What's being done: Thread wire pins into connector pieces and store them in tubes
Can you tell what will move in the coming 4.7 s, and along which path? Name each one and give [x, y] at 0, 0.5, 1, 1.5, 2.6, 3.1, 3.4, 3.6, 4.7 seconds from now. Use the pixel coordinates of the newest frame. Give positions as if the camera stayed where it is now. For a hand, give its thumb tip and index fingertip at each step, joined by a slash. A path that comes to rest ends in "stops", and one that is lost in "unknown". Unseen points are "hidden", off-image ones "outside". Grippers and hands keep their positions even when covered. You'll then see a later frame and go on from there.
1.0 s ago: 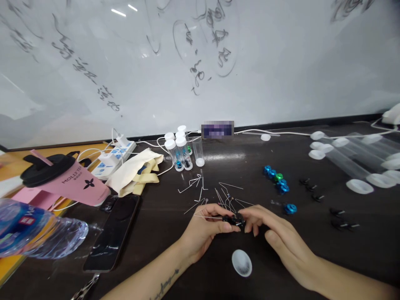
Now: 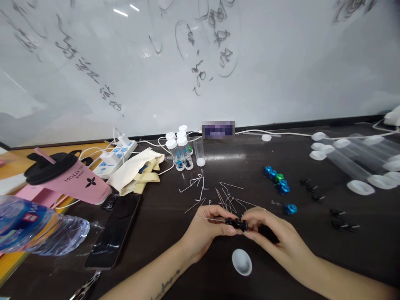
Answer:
right hand: [246, 232]/[243, 225] [248, 233]/[243, 230] [248, 227]/[239, 214] [260, 225]/[241, 212] stops

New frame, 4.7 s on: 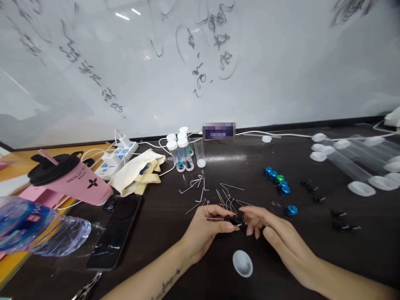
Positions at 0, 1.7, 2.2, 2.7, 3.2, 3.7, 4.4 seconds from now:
black connector piece with wire pin: [236, 220] [232, 225] [234, 226] [235, 228] stops
left hand: [238, 230]/[233, 216] [235, 239]/[229, 222] unknown

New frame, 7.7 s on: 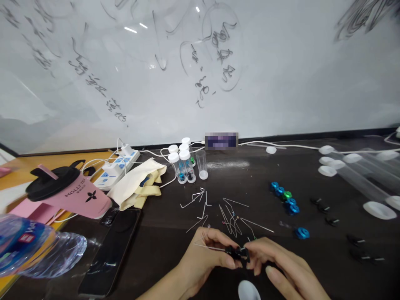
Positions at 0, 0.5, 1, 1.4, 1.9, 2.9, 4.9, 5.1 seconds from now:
black connector piece with wire pin: [239, 253] [238, 251] [239, 249] [240, 250] [238, 247] [241, 257] [242, 256] [244, 261]
left hand: [242, 269]/[233, 248] [240, 265]/[231, 244] [238, 262]/[231, 243] [240, 264]/[235, 245] [238, 259]/[233, 241] [242, 272]/[233, 249] [246, 275]/[238, 253] [246, 275]/[238, 253]
right hand: [266, 268]/[248, 249] [264, 265]/[248, 248] [262, 264]/[247, 243] [260, 262]/[245, 244] [260, 261]/[246, 242] [252, 263]/[247, 256] unknown

